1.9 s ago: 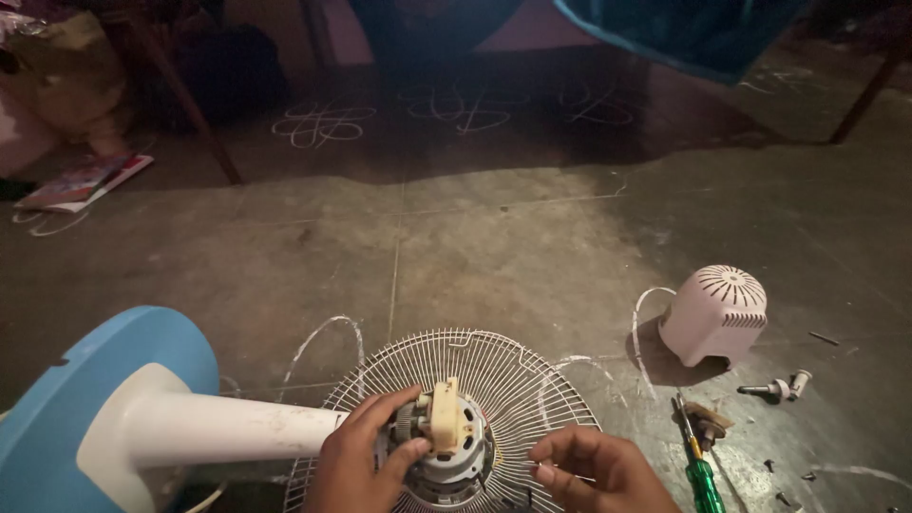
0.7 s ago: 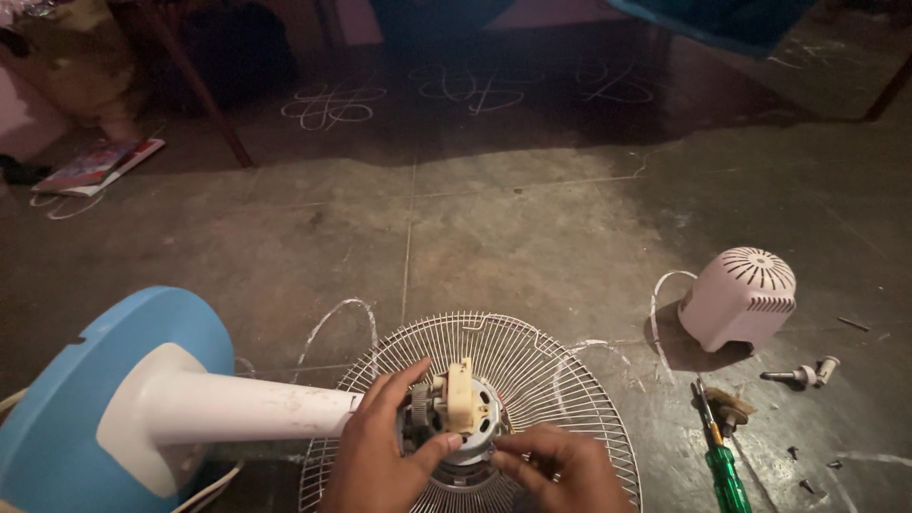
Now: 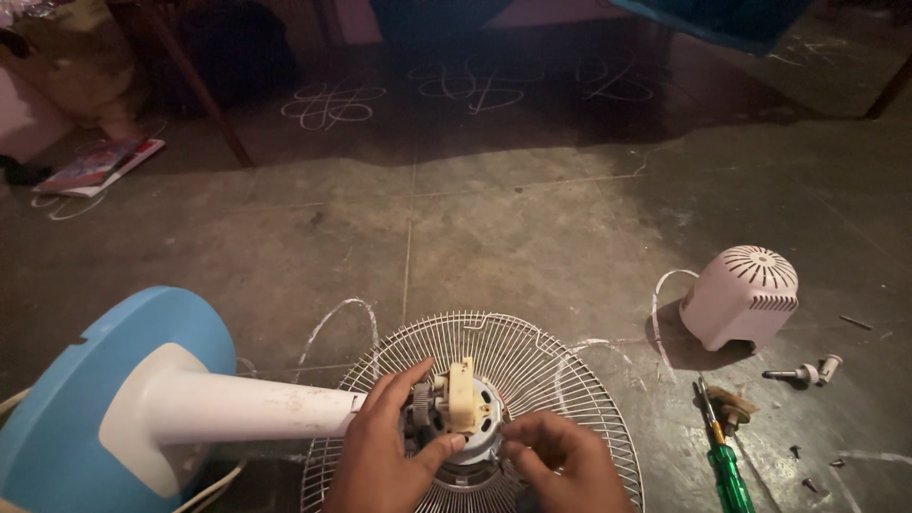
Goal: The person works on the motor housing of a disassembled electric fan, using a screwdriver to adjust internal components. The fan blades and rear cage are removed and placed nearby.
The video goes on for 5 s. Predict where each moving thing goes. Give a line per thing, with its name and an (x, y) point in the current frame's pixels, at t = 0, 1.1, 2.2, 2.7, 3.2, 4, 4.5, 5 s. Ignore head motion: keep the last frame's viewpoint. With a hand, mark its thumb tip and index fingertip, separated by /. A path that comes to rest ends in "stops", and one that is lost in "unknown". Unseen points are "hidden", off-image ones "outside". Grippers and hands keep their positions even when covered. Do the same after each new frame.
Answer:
small dark screw: (500, 435) (492, 451) hidden hidden hidden hidden hidden hidden
left hand: (465, 440)/(433, 354) (458, 444)/(428, 353) (223, 376)/(367, 332) (241, 410)/(410, 335) (459, 331)/(636, 291) (753, 487)/(733, 441) outside/(785, 472) (780, 497)/(763, 469)
right hand: (514, 450)/(503, 427) (529, 486)/(496, 455) (874, 330)/(723, 351) outside/(817, 304) outside (837, 448)/(806, 433) outside outside

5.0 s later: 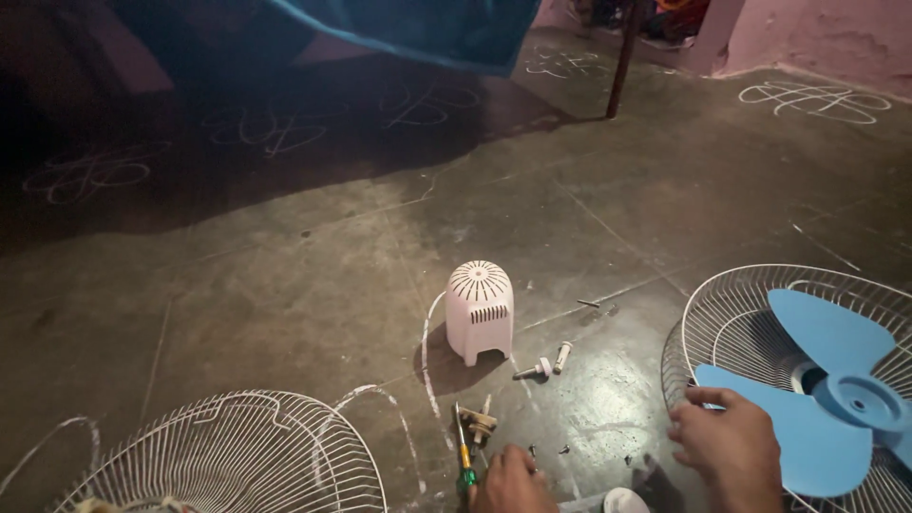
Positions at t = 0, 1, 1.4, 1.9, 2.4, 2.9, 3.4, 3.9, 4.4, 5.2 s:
left hand: (541, 483)/(525, 462) outside outside outside outside outside outside outside outside outside
right hand: (681, 412)/(688, 401) (366, 499)/(372, 469) outside outside outside outside outside outside outside (420, 450)/(427, 427)

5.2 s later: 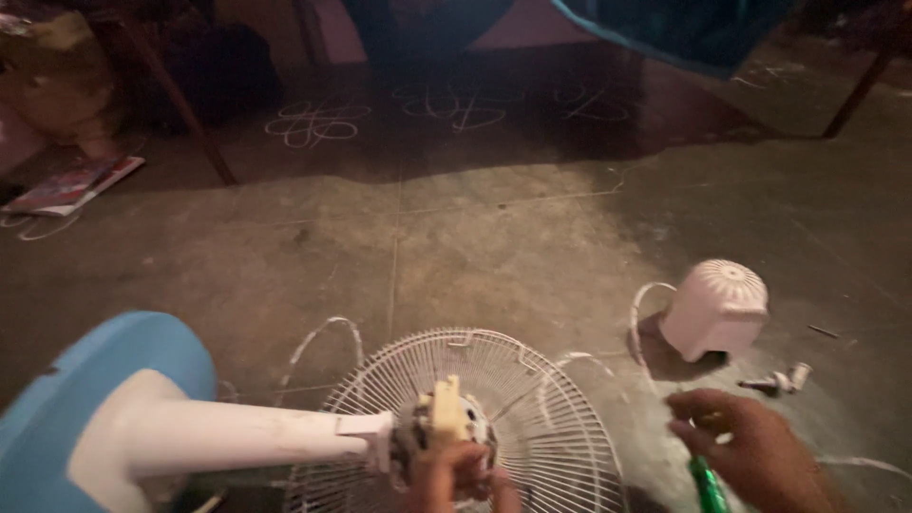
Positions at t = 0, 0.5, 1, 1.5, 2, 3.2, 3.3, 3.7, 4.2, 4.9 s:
green-handled screwdriver: (703, 473) (703, 473) (703, 473) (699, 458) (722, 447) (513, 356) (513, 354) (506, 355) (448, 347) (441, 347)
left hand: (499, 470)/(474, 451) (587, 426)/(637, 420) (626, 407)/(648, 425) (658, 413)/(700, 463) (655, 431)/(620, 418) (435, 430)/(424, 402) (435, 428)/(425, 401) (436, 426)/(426, 400) (436, 420)/(433, 380) (460, 390)/(461, 371)
right hand: (669, 427)/(668, 408) (787, 387)/(727, 424) (748, 406)/(732, 453) (692, 482)/(724, 480) (746, 465)/(730, 445) (520, 359)/(516, 313) (521, 358)/(517, 315) (507, 360)/(503, 315) (425, 374)/(454, 342) (445, 349)/(420, 307)

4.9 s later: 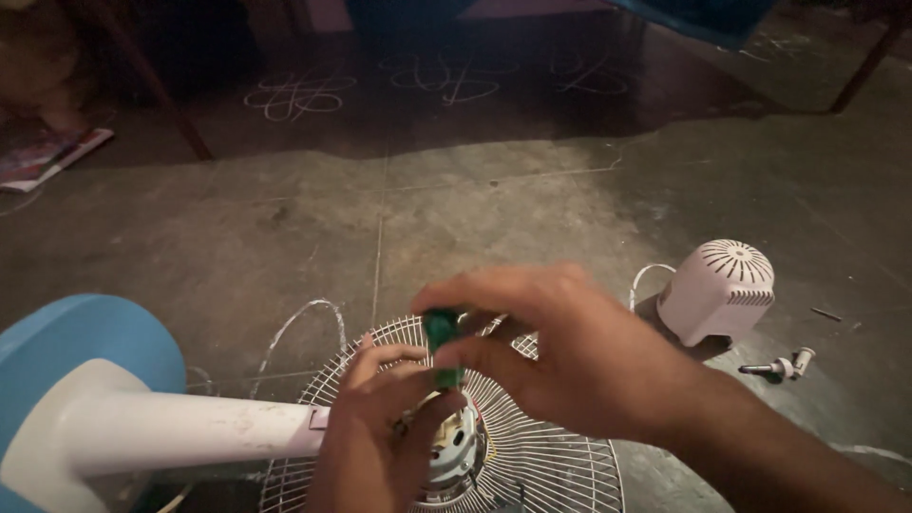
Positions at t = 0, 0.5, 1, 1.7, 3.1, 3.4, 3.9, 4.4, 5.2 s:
green-handled screwdriver: (446, 359) (439, 357) (457, 368) (442, 370) (438, 359) (463, 370) (463, 343) (428, 347) (483, 337)
left hand: (464, 398)/(465, 376) (467, 388)/(457, 368) (488, 407)/(452, 367) (465, 395)/(460, 357) (461, 389)/(465, 355) (470, 407)/(457, 345) (439, 437)/(436, 354) (413, 397)/(428, 358) (443, 446)/(439, 372)
right hand: (450, 359)/(419, 308) (420, 361)/(411, 289) (434, 370)/(442, 329) (439, 360)/(422, 322) (439, 367)/(402, 329) (443, 364)/(430, 316) (447, 344)/(457, 307) (375, 342)/(410, 387) (480, 257)/(497, 324)

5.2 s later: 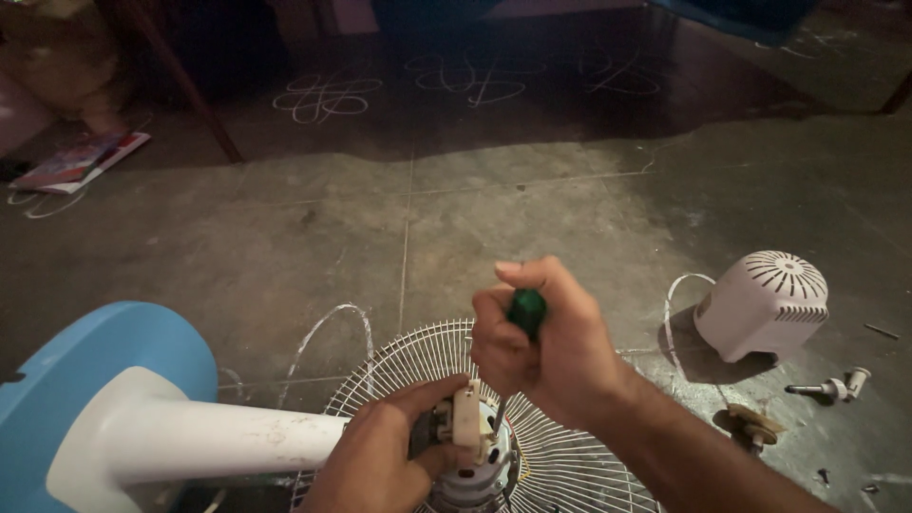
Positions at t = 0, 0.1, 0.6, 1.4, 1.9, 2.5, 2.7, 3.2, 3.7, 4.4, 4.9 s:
green-handled screwdriver: (517, 349) (517, 349) (517, 349) (512, 348) (504, 352) (494, 353) (498, 357) (505, 359) (488, 351) (478, 344) (483, 345)
right hand: (513, 264)/(530, 334) (512, 265)/(530, 336) (513, 264)/(530, 334) (501, 265)/(522, 330) (487, 272)/(515, 337) (471, 281)/(498, 344) (472, 279)/(485, 347) (485, 246)/(496, 313) (439, 262)/(499, 329) (458, 262)/(450, 325) (465, 277)/(481, 311)

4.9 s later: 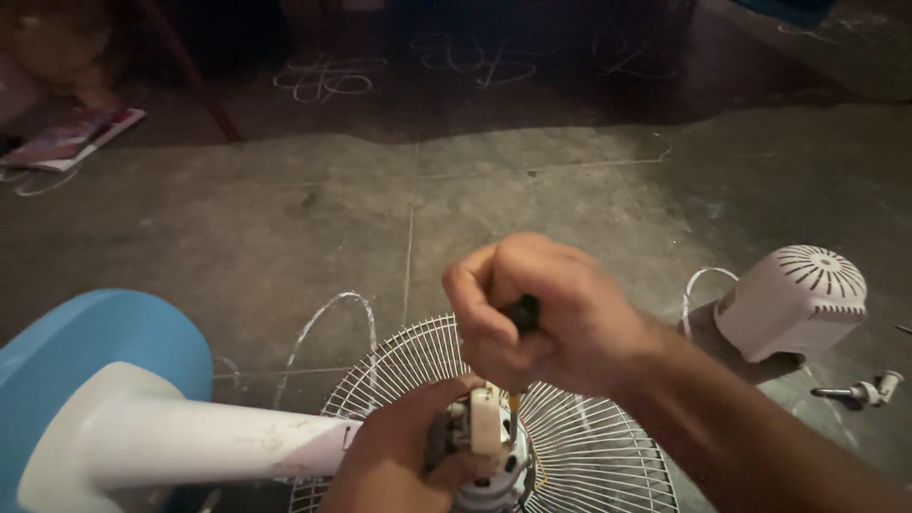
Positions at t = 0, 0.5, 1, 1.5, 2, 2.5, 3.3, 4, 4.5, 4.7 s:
green-handled screwdriver: (517, 363) (525, 360) (530, 373) (537, 390) (518, 352) (535, 362) (531, 371) (528, 379) (846, 502) (817, 498)
left hand: (480, 468)/(479, 384) (483, 475)/(481, 386) (484, 473)/(481, 380) (483, 464)/(478, 399) (485, 472)/(471, 391) (476, 473)/(475, 384) (477, 473)/(464, 385) (483, 476)/(479, 389) (496, 491)/(482, 387) (502, 486)/(483, 388)
right hand: (496, 285)/(515, 325) (513, 263)/(519, 309) (540, 261)/(518, 306) (512, 351)/(553, 392) (485, 262)/(532, 344) (545, 291)/(526, 325) (525, 338)/(553, 382) (535, 276)/(522, 311) outside (870, 428)/(853, 446)

